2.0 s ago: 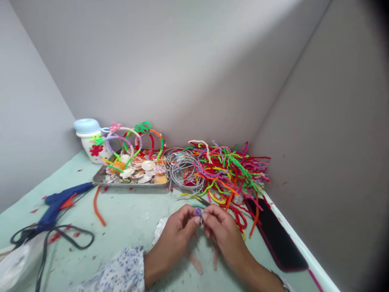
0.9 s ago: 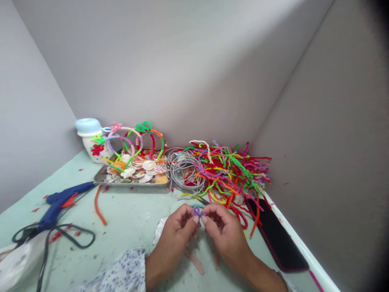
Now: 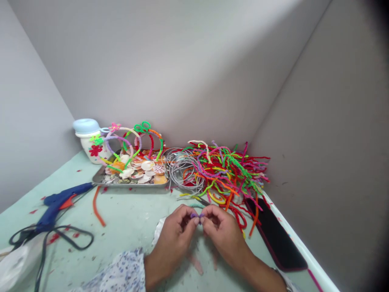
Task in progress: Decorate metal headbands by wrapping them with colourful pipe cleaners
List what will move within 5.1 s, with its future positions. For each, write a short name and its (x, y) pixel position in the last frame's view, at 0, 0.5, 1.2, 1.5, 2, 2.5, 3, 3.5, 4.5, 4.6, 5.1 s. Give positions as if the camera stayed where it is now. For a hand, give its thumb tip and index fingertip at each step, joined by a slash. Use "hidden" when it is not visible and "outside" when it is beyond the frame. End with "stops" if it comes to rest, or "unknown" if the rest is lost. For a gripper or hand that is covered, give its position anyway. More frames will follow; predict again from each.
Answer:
purple pipe cleaner flower: (197, 216) (195, 215) (197, 211) (196, 212) (199, 211) (198, 212) (200, 215) (202, 213) (211, 206) stops
left hand: (198, 218)/(199, 222) (199, 217)/(199, 223) (198, 217)/(200, 223) (197, 218)/(198, 223) (198, 217)/(200, 224) (198, 218)/(199, 227) (197, 221)/(196, 229) (199, 220)/(200, 228) (181, 206)/(183, 201) (182, 203)/(182, 196) (183, 224)/(179, 220)
right hand: (203, 220)/(202, 222) (200, 221)/(201, 226) (201, 216)/(199, 217) (202, 217)/(199, 220) (202, 215)/(201, 224) (200, 217)/(198, 220) (200, 219)/(198, 223) (200, 215)/(200, 222) (210, 207)/(209, 215) (210, 208)/(209, 214) (207, 210)/(205, 213)

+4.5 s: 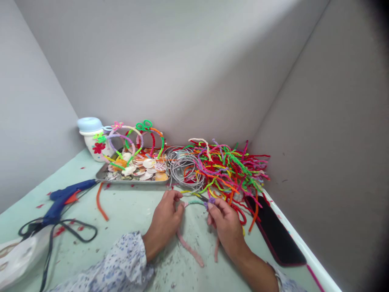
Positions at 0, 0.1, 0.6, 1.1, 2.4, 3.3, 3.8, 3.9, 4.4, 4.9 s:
purple pipe cleaner flower: (210, 202) (210, 203) (208, 203) (205, 204) (204, 210) (202, 209) (203, 211) (203, 211) (202, 213) (200, 213)
pastel pink and mint wrapped headband: (198, 203) (197, 203) (197, 203) (203, 208) (221, 239) (221, 240) (222, 242) stops
left hand: (182, 202)/(183, 197) (182, 199)/(183, 192) (183, 219)/(179, 215) (199, 219)/(197, 211) (201, 222)/(204, 218) (199, 216)/(201, 215) (200, 219)/(204, 218) (201, 219)/(205, 219) (200, 220)/(203, 220) (199, 220)/(202, 224)
right hand: (209, 203)/(209, 211) (209, 203)/(208, 210) (206, 206)/(205, 208) (207, 207)/(202, 202) (210, 215)/(208, 224) (211, 215)/(202, 216) (211, 214)/(208, 218) (212, 215)/(209, 221) (211, 217)/(208, 222) (210, 217)/(203, 217)

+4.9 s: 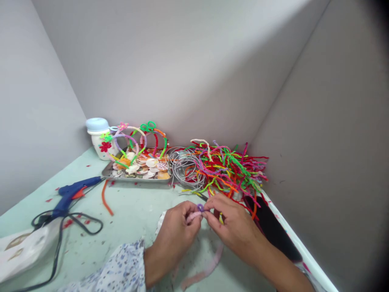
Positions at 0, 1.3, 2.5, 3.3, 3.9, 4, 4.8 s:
left hand: (199, 215)/(201, 219) (203, 215)/(202, 220) (197, 216)/(198, 222) (195, 214)/(197, 214) (201, 215)/(197, 223) (202, 215)/(196, 223) (198, 216)/(192, 223)

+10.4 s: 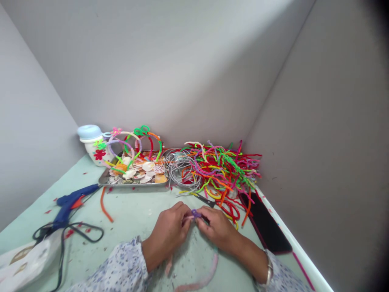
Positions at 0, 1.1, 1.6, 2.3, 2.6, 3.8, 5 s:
right hand: (199, 219)/(196, 222) (200, 218)/(199, 220) (201, 221)/(199, 223) (200, 222)/(200, 223) (199, 221)/(200, 223) (198, 219)/(200, 223) (200, 215)/(195, 213)

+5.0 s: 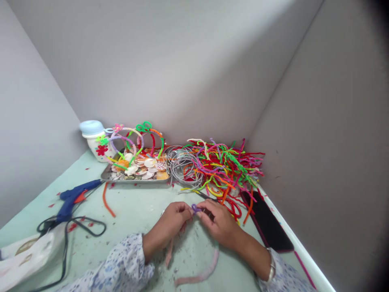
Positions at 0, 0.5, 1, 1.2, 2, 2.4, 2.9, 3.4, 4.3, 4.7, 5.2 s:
purple pipe cleaner flower: (196, 208) (196, 209) (197, 212) (196, 208) (197, 212) (199, 210) (198, 211) (200, 217) (197, 203) stops
pastel pink and mint wrapped headband: (216, 243) (218, 243) (219, 245) (218, 235) (220, 240) (220, 236) (221, 239) (223, 247) (220, 230) stops
left hand: (195, 210)/(192, 218) (197, 214)/(195, 220) (198, 217)/(196, 224) (196, 214)/(195, 219) (199, 218)/(196, 224) (197, 216)/(195, 222) (199, 218)/(196, 223) (200, 222)/(198, 228) (193, 201)/(194, 207) stops
right hand: (201, 212)/(197, 210) (201, 208)/(197, 210) (199, 209)/(198, 216) (202, 203)/(198, 207) (199, 209)/(197, 215) (203, 201)/(197, 203) (201, 208)/(198, 208) (200, 210)/(198, 214) (201, 205)/(198, 208) stops

